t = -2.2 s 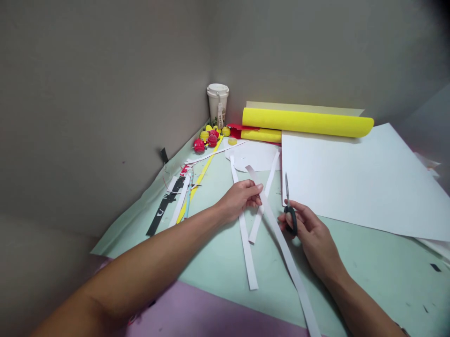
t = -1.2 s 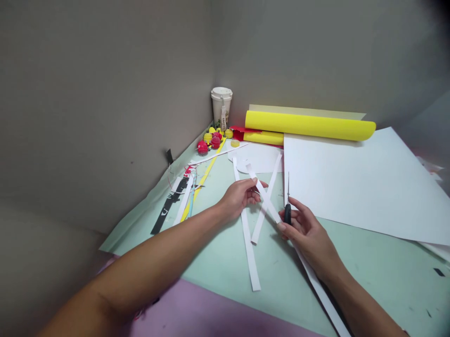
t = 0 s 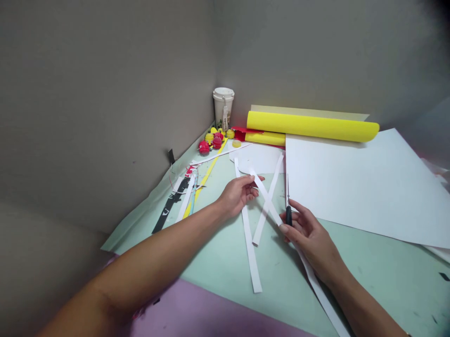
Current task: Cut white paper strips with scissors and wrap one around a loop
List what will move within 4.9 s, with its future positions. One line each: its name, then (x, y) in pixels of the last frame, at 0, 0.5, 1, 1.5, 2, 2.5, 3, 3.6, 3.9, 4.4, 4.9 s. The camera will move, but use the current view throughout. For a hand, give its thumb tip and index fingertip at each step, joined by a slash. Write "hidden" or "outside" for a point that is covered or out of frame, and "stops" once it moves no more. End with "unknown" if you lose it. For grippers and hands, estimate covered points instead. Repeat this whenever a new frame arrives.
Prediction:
black-handled scissors: (289, 205) (288, 206) (285, 207) (283, 208) (286, 206) (311, 213) (312, 219) (350, 217) (356, 219) (354, 222) (352, 222)
long white paper strip: (297, 249) (295, 250) (294, 250) (294, 251) (296, 252) (267, 270) (226, 277) (247, 240) (260, 223) (253, 225) (258, 186)
white paper strip: (247, 229) (247, 229) (247, 229) (247, 229) (247, 229) (247, 229) (247, 229) (247, 231) (246, 225) (246, 225) (234, 204)
left hand: (255, 179)/(263, 179) (260, 187)/(266, 180) (263, 188)/(266, 181) (268, 193)/(269, 187) (271, 190)/(272, 193) (281, 211)/(287, 217) (289, 242)/(293, 247) (281, 226)/(296, 228) (261, 183)/(285, 203) (278, 228)/(279, 226) (271, 195)/(264, 189)
right hand: (282, 222)/(288, 202) (283, 224)/(286, 202) (282, 225)/(284, 203) (279, 227)/(282, 204) (285, 225)/(285, 203) (304, 214)/(296, 203) (295, 216)/(292, 216) (327, 207)/(331, 206) (329, 209)/(336, 209) (329, 211)/(334, 208) (332, 211)/(336, 212)

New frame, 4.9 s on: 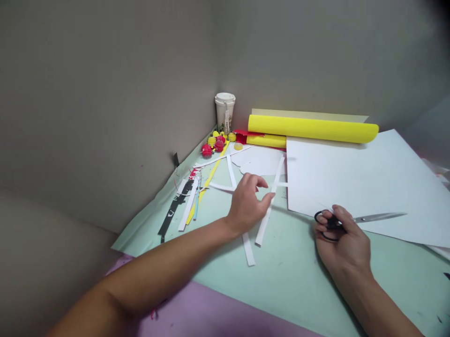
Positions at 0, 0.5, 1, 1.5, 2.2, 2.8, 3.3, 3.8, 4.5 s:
black-handled scissors: (354, 221) (343, 225) (299, 232) (309, 223) (304, 213) (302, 213) (303, 213) (300, 205) (290, 212)
long white paper strip: (260, 187) (257, 187) (260, 185) (257, 184) (258, 182) (258, 183) (258, 182) (253, 177) (252, 176)
left hand: (273, 196)/(266, 190) (271, 184)/(278, 194) (275, 188)/(281, 194) (283, 207)/(281, 208) (284, 211)/(280, 207) (284, 219)/(284, 213) (286, 218)/(282, 210) (274, 198)/(273, 199) (273, 201)/(272, 195)
right hand: (333, 211)/(337, 211) (314, 218)/(314, 216) (281, 234)/(279, 235) (288, 223)/(288, 220) (288, 219)/(288, 211) (286, 222)/(285, 211) (288, 219)/(287, 209) (298, 219)/(297, 200) (290, 227)/(288, 208)

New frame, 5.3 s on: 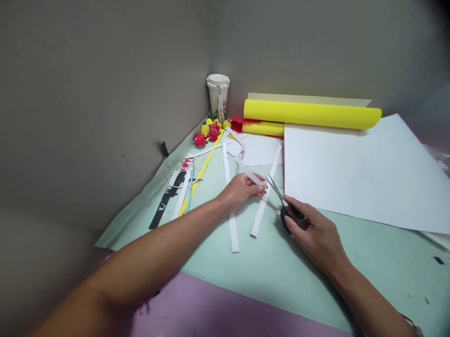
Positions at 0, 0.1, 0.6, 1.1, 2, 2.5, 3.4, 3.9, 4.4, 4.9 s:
left hand: (267, 189)/(264, 182) (266, 188)/(264, 182) (266, 190)/(263, 182) (266, 190)/(264, 183) (266, 190)/(264, 182) (270, 190)/(264, 182) (261, 182)/(258, 175) stops

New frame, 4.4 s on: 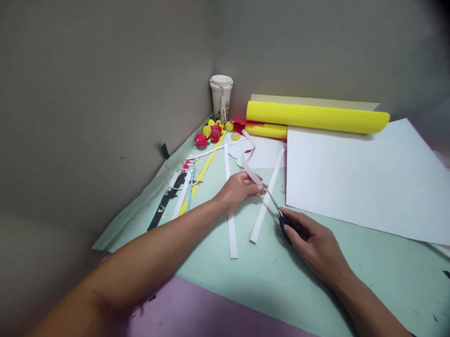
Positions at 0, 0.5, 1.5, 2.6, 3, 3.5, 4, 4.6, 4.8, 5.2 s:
long white paper strip: (243, 160) (240, 161) (247, 164) (250, 167) (249, 167) (252, 167) stops
left hand: (264, 188)/(261, 182) (264, 185)/(260, 180) (267, 190)/(263, 184) (267, 186)/(265, 187) (269, 188)/(267, 188) (269, 185)/(265, 191) (269, 188)/(265, 192) (270, 186)/(264, 195) stops

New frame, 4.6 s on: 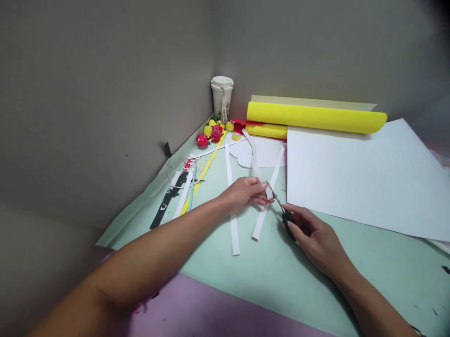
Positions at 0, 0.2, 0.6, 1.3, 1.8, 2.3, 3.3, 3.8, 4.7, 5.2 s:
black-handled scissors: (283, 209) (283, 209) (283, 209) (282, 209) (282, 209) (283, 209) (283, 209) (282, 208) (283, 208) (294, 204)
long white paper strip: (255, 166) (256, 166) (256, 166) (253, 166) (257, 167) (259, 168) (261, 170) (261, 170) (263, 171) (267, 177)
left hand: (272, 183)/(266, 193) (272, 183)/(266, 193) (273, 186)/(267, 196) (265, 183)/(263, 187) (266, 184)/(263, 189) (267, 184)/(265, 189) (268, 185)/(264, 189) (269, 186)/(265, 190) (269, 185)/(266, 189) (275, 192)/(269, 195)
right hand: (288, 224)/(283, 209) (289, 223)/(283, 208) (289, 223)/(283, 207) (288, 224)/(283, 209) (288, 224)/(283, 208) (288, 223)/(283, 207) (288, 223)/(283, 208) (288, 223)/(283, 207) (288, 223)/(283, 207) (295, 216)/(291, 200)

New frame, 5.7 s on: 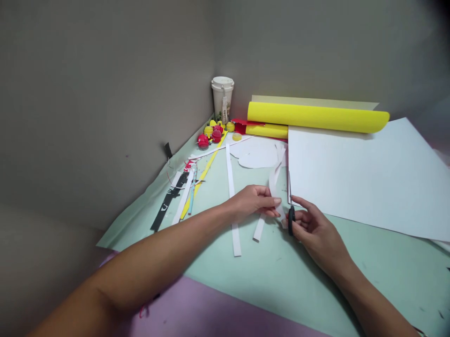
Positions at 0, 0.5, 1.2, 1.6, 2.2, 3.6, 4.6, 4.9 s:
black-handled scissors: (291, 205) (293, 204) (285, 208) (289, 207) (291, 207) (297, 204) (290, 209) (287, 213)
long white paper strip: (273, 182) (274, 185) (274, 185) (268, 185) (263, 182) (258, 175) (252, 173) (251, 171)
left hand: (286, 201)/(276, 204) (285, 201)/(274, 201) (281, 196)/(275, 193) (276, 198)/(273, 190) (270, 192)/(272, 180) (288, 215)/(281, 204) (281, 202)/(275, 192) (274, 198)/(270, 187)
right hand: (288, 220)/(290, 199) (290, 217)/(291, 199) (283, 228)/(282, 205) (287, 225)/(284, 204) (289, 222)/(287, 203) (290, 218)/(291, 199) (288, 220)/(286, 205) (285, 226)/(284, 209)

